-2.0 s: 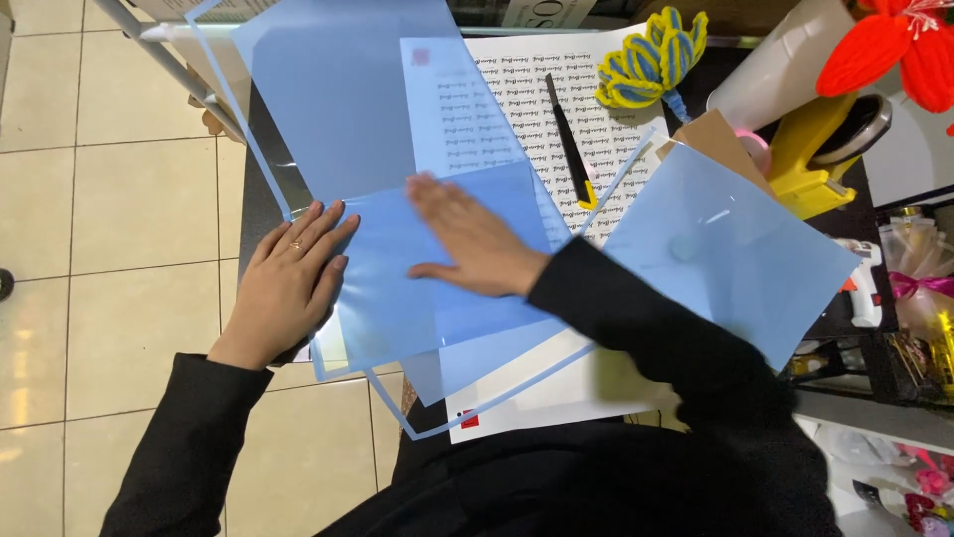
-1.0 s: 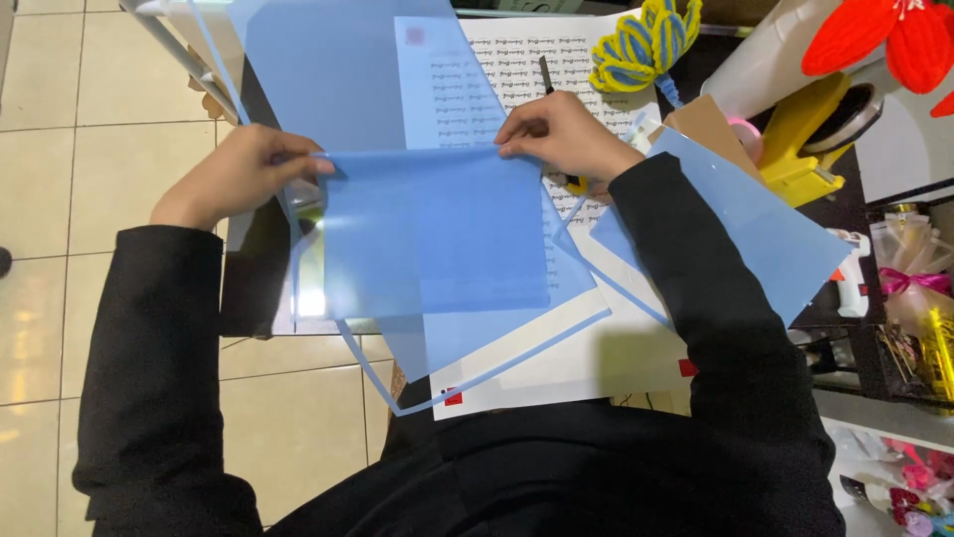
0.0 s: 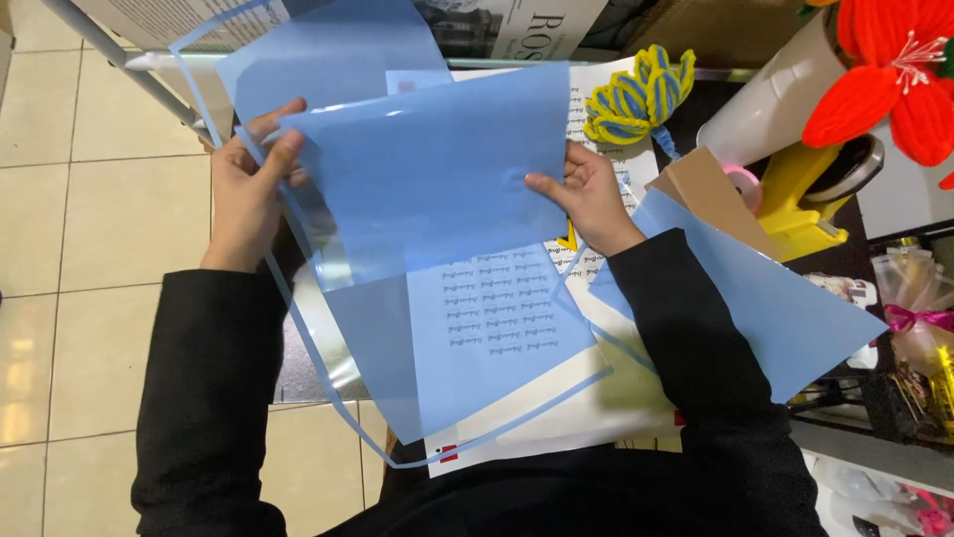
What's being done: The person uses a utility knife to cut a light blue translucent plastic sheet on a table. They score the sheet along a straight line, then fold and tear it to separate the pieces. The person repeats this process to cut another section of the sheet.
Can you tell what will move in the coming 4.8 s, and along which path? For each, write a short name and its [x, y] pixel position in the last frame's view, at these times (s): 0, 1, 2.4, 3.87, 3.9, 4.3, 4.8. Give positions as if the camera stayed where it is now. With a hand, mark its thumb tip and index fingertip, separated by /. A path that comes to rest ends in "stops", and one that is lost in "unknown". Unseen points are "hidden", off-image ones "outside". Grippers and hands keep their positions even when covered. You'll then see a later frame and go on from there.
folded light blue plastic sheet: [422, 176] [433, 156] [433, 160] [410, 254] stops
left hand: [302, 129]/[307, 117] [332, 164]/[334, 151] [332, 164]/[330, 156] [338, 264]/[313, 216] [339, 265]/[314, 217] [332, 233]/[317, 200] [331, 237]/[314, 199]
right hand: [523, 177]/[530, 149] [534, 152]/[544, 138] [536, 154]/[544, 143] [496, 232]/[502, 216] [495, 231]/[500, 215] [509, 218]/[528, 182] [336, 247]/[327, 192]

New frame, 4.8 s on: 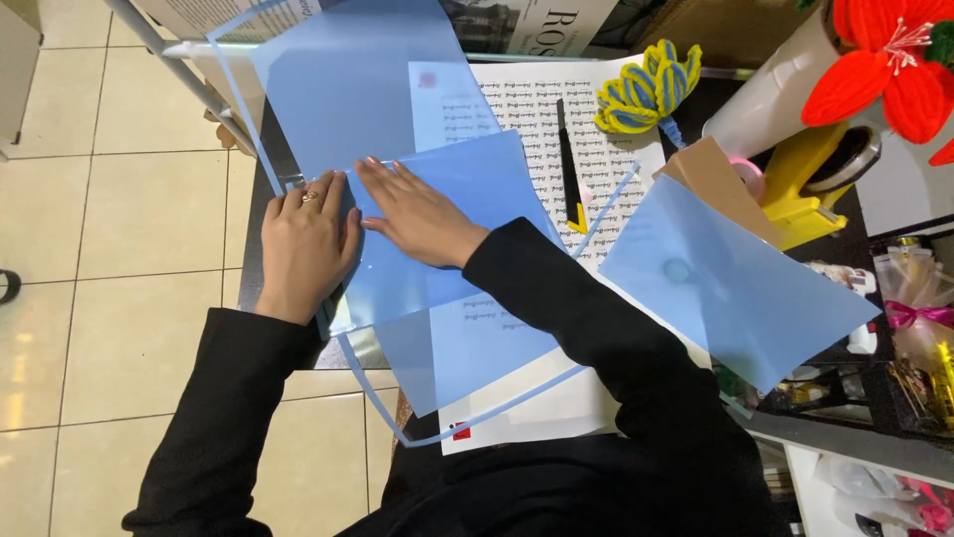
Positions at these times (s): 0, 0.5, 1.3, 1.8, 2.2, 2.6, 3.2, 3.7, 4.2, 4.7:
left hand: [355, 212]/[341, 176] [371, 199]/[367, 162] [376, 198]/[360, 159] [339, 206]/[305, 171] [339, 210]/[306, 177] [337, 210]/[306, 178] [336, 210]/[304, 180] [436, 153]/[437, 139] [465, 138]/[472, 133] [426, 179]/[425, 154]
right hand: [361, 221]/[354, 170] [471, 184]/[483, 133] [476, 185]/[473, 138] [477, 183]/[475, 138] [352, 206]/[339, 184] [401, 195]/[405, 171] [474, 171]/[491, 141] [474, 171]/[489, 146] [475, 171]/[487, 143] [475, 169]/[474, 143]

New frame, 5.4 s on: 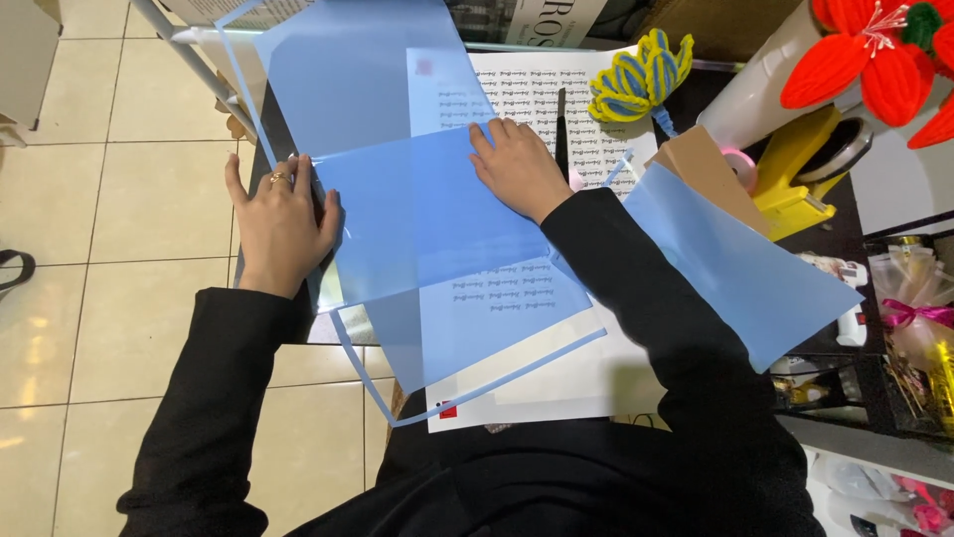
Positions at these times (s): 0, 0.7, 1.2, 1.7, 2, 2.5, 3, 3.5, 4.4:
folded light blue plastic sheet: [417, 215] [421, 214] [419, 214] [417, 219] [418, 214] [411, 214] [440, 238] [428, 247] [428, 247]
left hand: [332, 192]/[305, 160] [331, 192]/[307, 161] [332, 192]/[306, 161] [305, 179]/[300, 168] [307, 180]/[304, 172] [295, 157]/[297, 169] [429, 109]/[421, 86] [443, 138]/[434, 108] [505, 249]/[452, 154]
right hand: [470, 155]/[471, 129] [353, 201]/[356, 162] [434, 176]/[460, 135] [482, 144]/[476, 129] [484, 147]/[482, 125] [497, 145]/[505, 133] [531, 278]/[532, 251] [525, 306]/[515, 273] [541, 334]/[529, 322]

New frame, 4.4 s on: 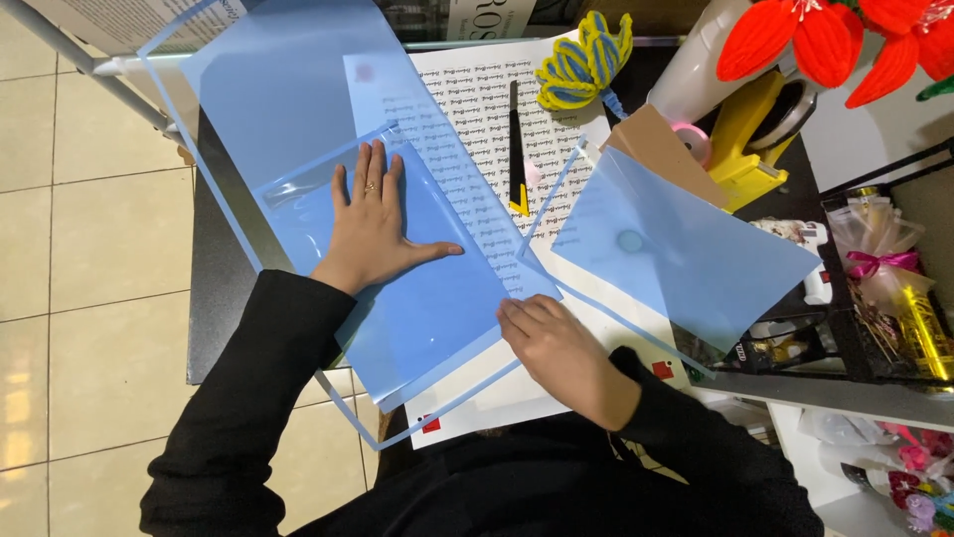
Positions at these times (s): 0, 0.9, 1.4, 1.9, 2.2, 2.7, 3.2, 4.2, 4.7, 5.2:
black and yellow utility knife: [516, 149] [515, 122] [585, 323] [587, 346] [584, 342] [574, 345] [567, 350] [562, 338] stops
left hand: [464, 253]/[398, 162] [459, 250]/[394, 151] [464, 250]/[400, 160] [467, 247]/[401, 160] [466, 248]/[401, 160] [464, 246]/[405, 164] [462, 245]/[407, 170] [471, 257]/[411, 176] [474, 273]/[412, 174] [474, 275]/[412, 174]
right hand: [510, 335]/[497, 324] [507, 143]/[520, 119] [596, 333]/[586, 318] [587, 357]/[582, 346] [582, 353]/[583, 340] [554, 354]/[545, 341] [556, 363]/[554, 352] [556, 352]/[549, 338] [555, 345]/[548, 333] [563, 344]/[556, 334]

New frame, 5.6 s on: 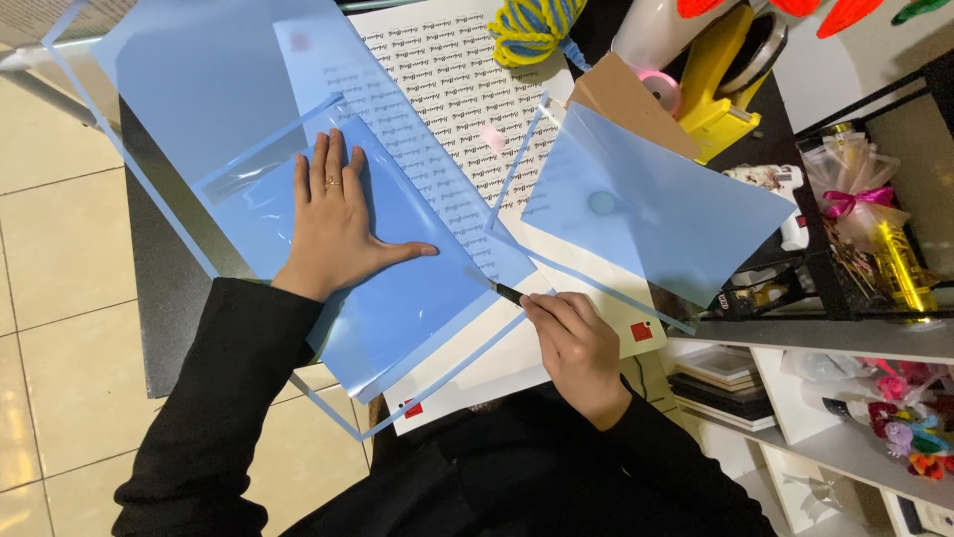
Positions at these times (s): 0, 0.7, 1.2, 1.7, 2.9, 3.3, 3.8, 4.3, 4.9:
black and yellow utility knife: [529, 303] [528, 295] [521, 287] [516, 281] [529, 284] [527, 278] [517, 264] stops
left hand: [438, 254]/[361, 153] [438, 254]/[361, 153] [438, 254]/[361, 153] [436, 255]/[360, 154] [436, 257]/[366, 160] [436, 255]/[377, 173] [459, 272]/[382, 169] stops
right hand: [534, 313]/[524, 304] [535, 309]/[525, 298] [522, 300]/[511, 290] [516, 290]/[505, 283] [540, 298]/[520, 286] [524, 284]/[519, 284] [514, 274]/[508, 275] [519, 274]/[503, 273] [527, 267]/[505, 267]

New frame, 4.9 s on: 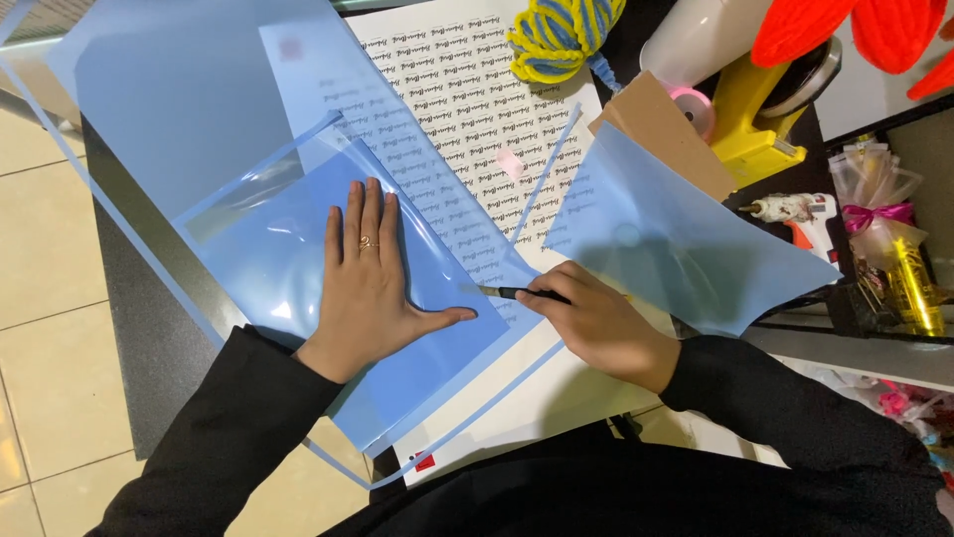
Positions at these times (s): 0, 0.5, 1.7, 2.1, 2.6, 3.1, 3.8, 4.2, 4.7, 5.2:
black and yellow utility knife: [537, 295] [532, 282] [517, 259] [507, 259] [497, 249] [500, 239] [487, 223] [477, 210] [469, 209] [454, 190]
left hand: [481, 322]/[393, 197] [483, 321]/[393, 195] [458, 274]/[386, 178] [462, 277]/[381, 169] [462, 277]/[379, 168] [444, 252]/[377, 171] [447, 256]/[366, 149] [447, 255]/[366, 149] [433, 237]/[350, 136] [432, 239]/[349, 137]
right hand: [550, 307]/[524, 303] [551, 296]/[519, 290] [526, 273]/[502, 269] [514, 271]/[488, 267] [500, 259]/[480, 256] [505, 246]/[487, 247] [493, 235]/[471, 232] [479, 222]/[459, 217] [475, 220]/[454, 218] [460, 199]/[438, 201]

